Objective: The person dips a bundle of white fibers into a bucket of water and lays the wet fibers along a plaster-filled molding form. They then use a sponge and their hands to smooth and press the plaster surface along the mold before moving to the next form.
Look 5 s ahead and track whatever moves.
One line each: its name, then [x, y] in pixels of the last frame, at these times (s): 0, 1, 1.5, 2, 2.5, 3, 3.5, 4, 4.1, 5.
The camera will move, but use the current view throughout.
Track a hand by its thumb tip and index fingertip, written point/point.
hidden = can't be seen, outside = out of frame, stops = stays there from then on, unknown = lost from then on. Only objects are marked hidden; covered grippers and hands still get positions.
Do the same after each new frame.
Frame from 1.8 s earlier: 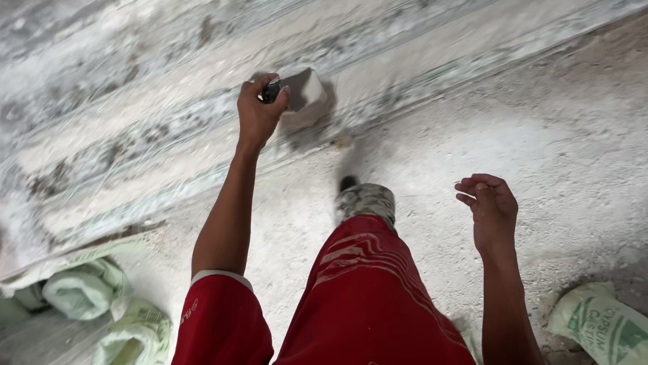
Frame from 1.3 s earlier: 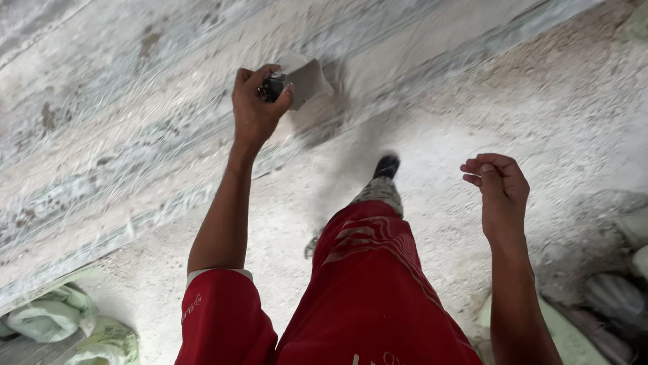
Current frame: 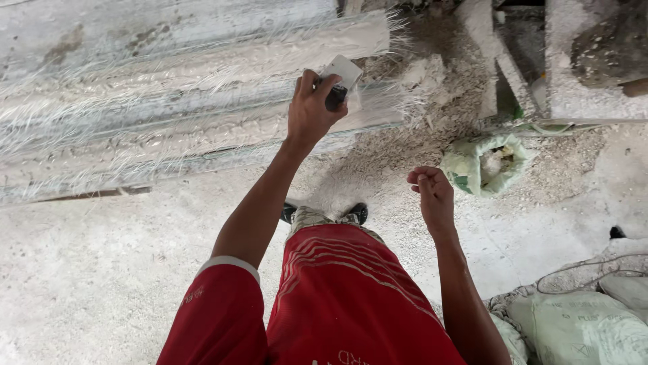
gray metal scoop with black handle: [340, 78] [207, 108] [51, 142] outside outside outside outside outside outside hidden
left hand: [343, 105]/[337, 80] [231, 123]/[204, 108] [81, 150]/[49, 138] outside outside outside outside outside outside outside
right hand: [421, 176]/[415, 171] [325, 149]/[320, 150] [168, 162]/[169, 163] [47, 160]/[50, 160] outside outside outside outside outside outside

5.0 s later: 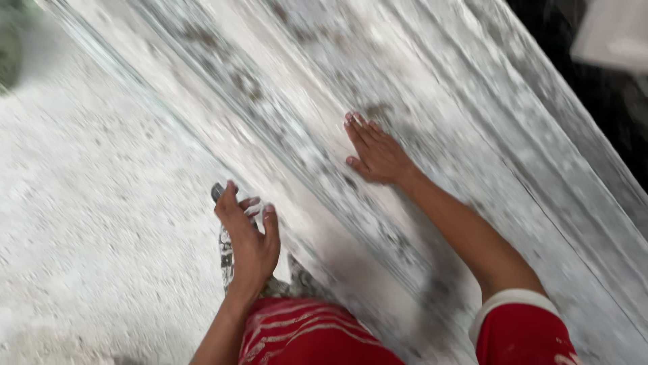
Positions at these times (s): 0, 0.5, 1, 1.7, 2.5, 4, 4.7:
left hand: [269, 206]/[232, 180] [391, 356]/[369, 342] outside outside outside [288, 263]/[257, 234] [105, 71]/[95, 58]
right hand: [348, 156]/[350, 121] [448, 271]/[447, 236] outside/[539, 342] outside outside [322, 135]/[334, 95] outside

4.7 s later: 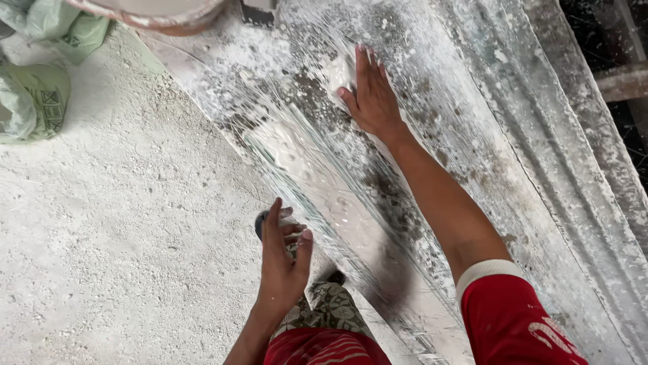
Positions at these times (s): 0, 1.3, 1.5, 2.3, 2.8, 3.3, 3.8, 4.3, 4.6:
left hand: [307, 231]/[277, 201] [261, 194]/[231, 166] [261, 195]/[227, 166] [393, 363]/[360, 336] outside outside outside outside outside
right hand: [338, 89]/[361, 48] [280, 176]/[280, 138] [272, 144]/[275, 105] [379, 256]/[382, 223] [472, 362]/[474, 335] outside outside outside outside

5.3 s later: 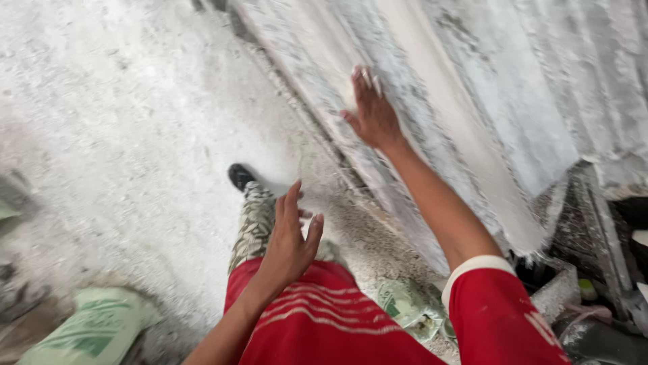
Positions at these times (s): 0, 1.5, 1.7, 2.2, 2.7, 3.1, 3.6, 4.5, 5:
left hand: [322, 217]/[300, 179] outside outside outside outside outside outside outside outside
right hand: [343, 110]/[358, 71] outside outside outside outside outside outside outside outside

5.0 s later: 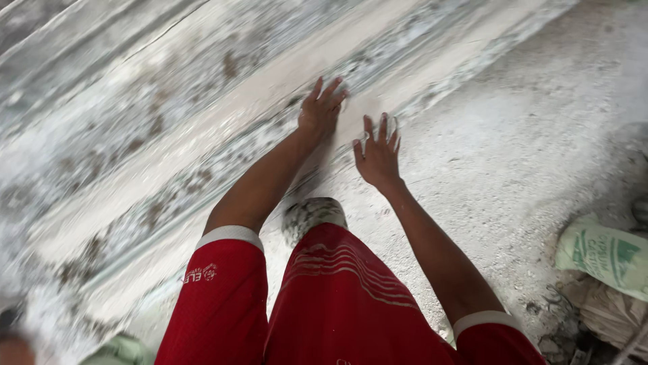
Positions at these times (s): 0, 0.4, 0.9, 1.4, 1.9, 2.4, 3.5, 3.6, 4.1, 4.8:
left hand: [335, 118]/[344, 103] [428, 56]/[433, 40] outside outside outside outside outside outside outside outside
right hand: [353, 138]/[366, 111] [428, 75]/[442, 50] outside outside outside outside outside outside outside outside

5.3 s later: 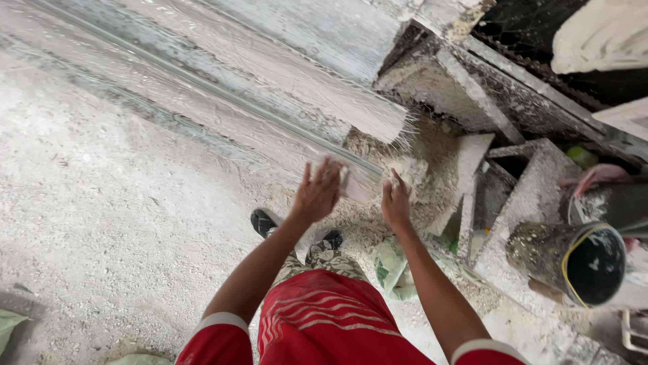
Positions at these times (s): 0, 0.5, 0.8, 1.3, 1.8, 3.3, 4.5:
left hand: [344, 189]/[347, 166] [377, 201]/[386, 186] [375, 192]/[378, 188] [343, 182]/[339, 177] [358, 224]/[362, 207] [231, 152]/[222, 141] [114, 95]/[102, 81]
right hand: [387, 181]/[390, 170] [388, 196]/[384, 193] [406, 209]/[403, 209] [363, 192]/[364, 175] [369, 192]/[367, 176] [233, 136]/[221, 107] [109, 77]/[84, 39]

